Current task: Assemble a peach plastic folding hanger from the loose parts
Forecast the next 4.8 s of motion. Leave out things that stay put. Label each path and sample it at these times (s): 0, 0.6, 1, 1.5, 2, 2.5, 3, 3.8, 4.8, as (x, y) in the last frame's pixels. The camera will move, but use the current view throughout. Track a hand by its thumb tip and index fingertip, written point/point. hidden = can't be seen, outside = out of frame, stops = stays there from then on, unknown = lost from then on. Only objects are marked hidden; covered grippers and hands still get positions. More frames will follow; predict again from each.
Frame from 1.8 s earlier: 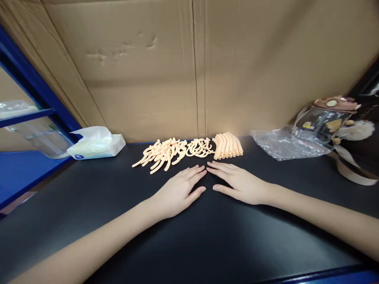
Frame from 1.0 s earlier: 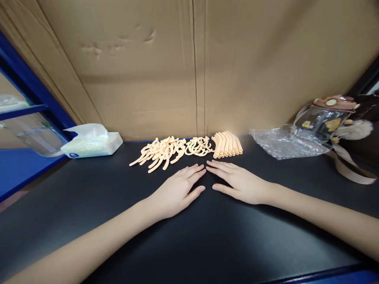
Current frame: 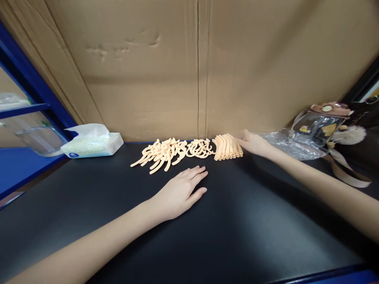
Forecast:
long peach hanger arm: hidden hidden (235, 142) (235, 140) (212, 187) (212, 202) (212, 206) (215, 207) (215, 207)
long peach hanger arm: hidden hidden (236, 140) (236, 137) (212, 182) (212, 196) (211, 200) stops
right hand: (234, 138)/(238, 135) (230, 141)/(237, 139) (234, 142)/(238, 138) (235, 139)/(233, 130) (221, 189)/(209, 180) (219, 205)/(217, 199) (219, 213)/(216, 202) (218, 188)/(208, 175) unknown

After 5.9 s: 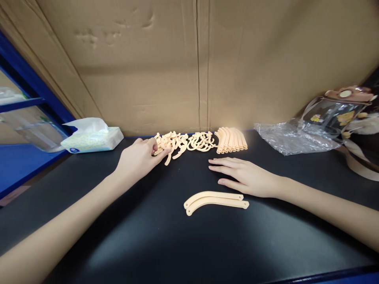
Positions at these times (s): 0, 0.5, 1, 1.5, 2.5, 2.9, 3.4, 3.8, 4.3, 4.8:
peach hanger hook: hidden hidden (205, 138) (202, 125) (223, 172) stops
pair of short peach notched hanger pieces: hidden hidden hidden hidden hidden hidden (183, 145) (183, 145) (182, 147) (183, 153)
left hand: (169, 150)/(157, 155) (193, 178)/(200, 168) (192, 177)/(198, 169) (192, 177)/(198, 169) (192, 176)/(198, 169) (193, 176)/(199, 168) (184, 163)/(186, 156) (182, 162)/(183, 157) (185, 165)/(184, 159) (186, 163)/(183, 167)
right hand: (220, 182)/(209, 169) (215, 168)/(210, 162) (202, 137)/(205, 140) (199, 124)/(201, 130) (232, 177)/(232, 179) (231, 178)/(230, 179) (231, 180)/(229, 181) (231, 177)/(229, 180) stops

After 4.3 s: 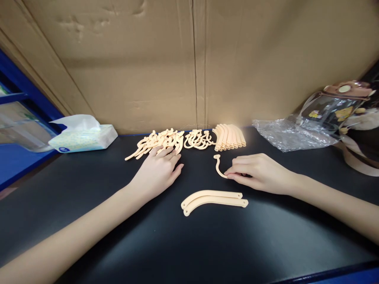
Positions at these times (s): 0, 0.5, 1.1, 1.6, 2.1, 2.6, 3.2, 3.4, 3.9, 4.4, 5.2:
pair of short peach notched hanger pieces: (178, 145) (180, 151) (180, 163) (180, 163) (180, 163) (180, 163) (182, 163) (180, 162) (185, 165) (197, 169) (195, 170)
short peach notched hanger piece: hidden (167, 153) (163, 162) (164, 166) (174, 138) (176, 137) (178, 144) (178, 144) (178, 144) hidden hidden
left hand: (181, 164)/(180, 157) (182, 161)/(180, 166) (155, 169)/(151, 178) (163, 169)/(155, 178) (179, 143)/(172, 148) (176, 143)/(171, 147) (187, 172)/(190, 163) (184, 170)/(182, 171) (178, 173)/(183, 175) (184, 176)/(198, 176) (173, 178)/(196, 171)
right hand: (230, 175)/(227, 178) (230, 176)/(228, 179) (231, 176)/(228, 179) (231, 176)/(228, 179) (231, 176)/(228, 179) (232, 177)/(228, 179) (231, 177)/(228, 180) (230, 178)/(227, 180) (232, 172)/(229, 175) (224, 197)/(208, 173) (223, 192)/(206, 168)

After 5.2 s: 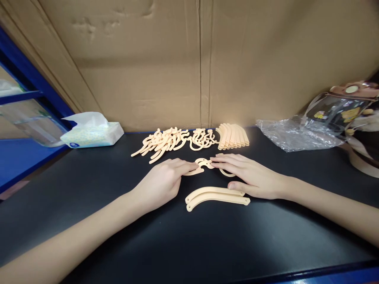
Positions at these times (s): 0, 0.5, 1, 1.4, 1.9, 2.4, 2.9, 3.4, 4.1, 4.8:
peach hanger hook: (224, 173) (224, 173) (224, 173) (224, 173) (224, 173) (224, 173) (224, 173) (228, 174) (237, 148) (234, 148)
left hand: (177, 174)/(200, 168) (193, 173)/(200, 170) (191, 171)/(199, 169) (188, 170)/(195, 168) (194, 175)/(194, 157) (196, 184)/(191, 155) (195, 183)/(192, 159) (195, 183)/(192, 159) (195, 184)/(192, 160) (206, 205)/(194, 204)
right hand: (226, 188)/(210, 165) (225, 191)/(210, 166) (226, 190)/(211, 168) (230, 184)/(214, 167) (234, 165)/(223, 156) (235, 162)/(222, 155) (235, 161)/(220, 157) (232, 161)/(223, 159) (233, 152)/(238, 160) (231, 156)/(235, 163)

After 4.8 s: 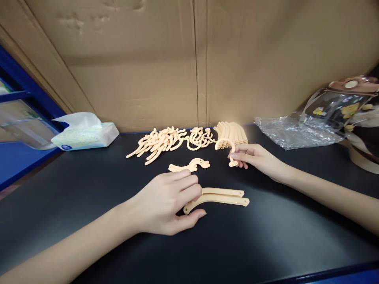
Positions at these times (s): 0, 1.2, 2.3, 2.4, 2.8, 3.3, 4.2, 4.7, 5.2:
long peach hanger arm: (216, 199) (183, 164) (197, 176) (197, 174) (198, 174) (199, 173) (192, 168) (190, 168) (185, 167)
peach hanger hook: (232, 148) (232, 147) (224, 145) (224, 145) (221, 147) (219, 148) (218, 149) (218, 148) (222, 144)
left hand: (203, 208)/(191, 208) (187, 161)/(183, 178) (206, 178)/(203, 182) (206, 174)/(205, 177) (206, 176)/(203, 182) (207, 176)/(208, 175) (203, 173)/(205, 171) (203, 173)/(204, 171) (201, 170)/(205, 165)
right hand: (229, 156)/(233, 163) (229, 157)/(233, 164) (219, 157)/(220, 148) (219, 158)/(222, 149) (220, 157)/(214, 144) (219, 159)/(209, 143) (215, 161)/(209, 142) (215, 160)/(211, 139) (217, 156)/(215, 135)

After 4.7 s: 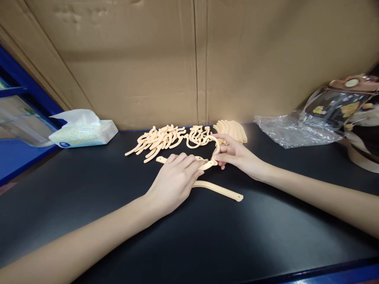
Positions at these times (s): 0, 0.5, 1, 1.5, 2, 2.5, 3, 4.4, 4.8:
long peach hanger arm: (189, 166) (184, 165) (181, 165) (184, 175) (173, 186) (171, 189) (171, 194) (172, 193) (172, 190)
long peach hanger arm: (214, 187) (214, 187) (214, 187) (211, 181) (215, 169) (213, 172) (214, 172) (213, 180) (212, 181)
peach hanger hook: (217, 146) (221, 142) (205, 141) (195, 144) (190, 142) (193, 148) (195, 148) (199, 147) (199, 146)
left hand: (202, 171)/(203, 169) (200, 168)/(204, 163) (191, 162)/(196, 162) (198, 172)/(198, 159) (192, 155)/(191, 162) (194, 161)/(198, 164) (197, 166)/(201, 167) (199, 171)/(204, 170) (199, 167)/(201, 177)
right hand: (214, 158)/(210, 137) (216, 154)/(214, 133) (211, 171)/(205, 160) (214, 181)/(212, 182) (218, 168)/(209, 168) (210, 176)/(204, 169) (210, 174)/(205, 168) (211, 184)/(203, 174) (211, 183)/(198, 174)

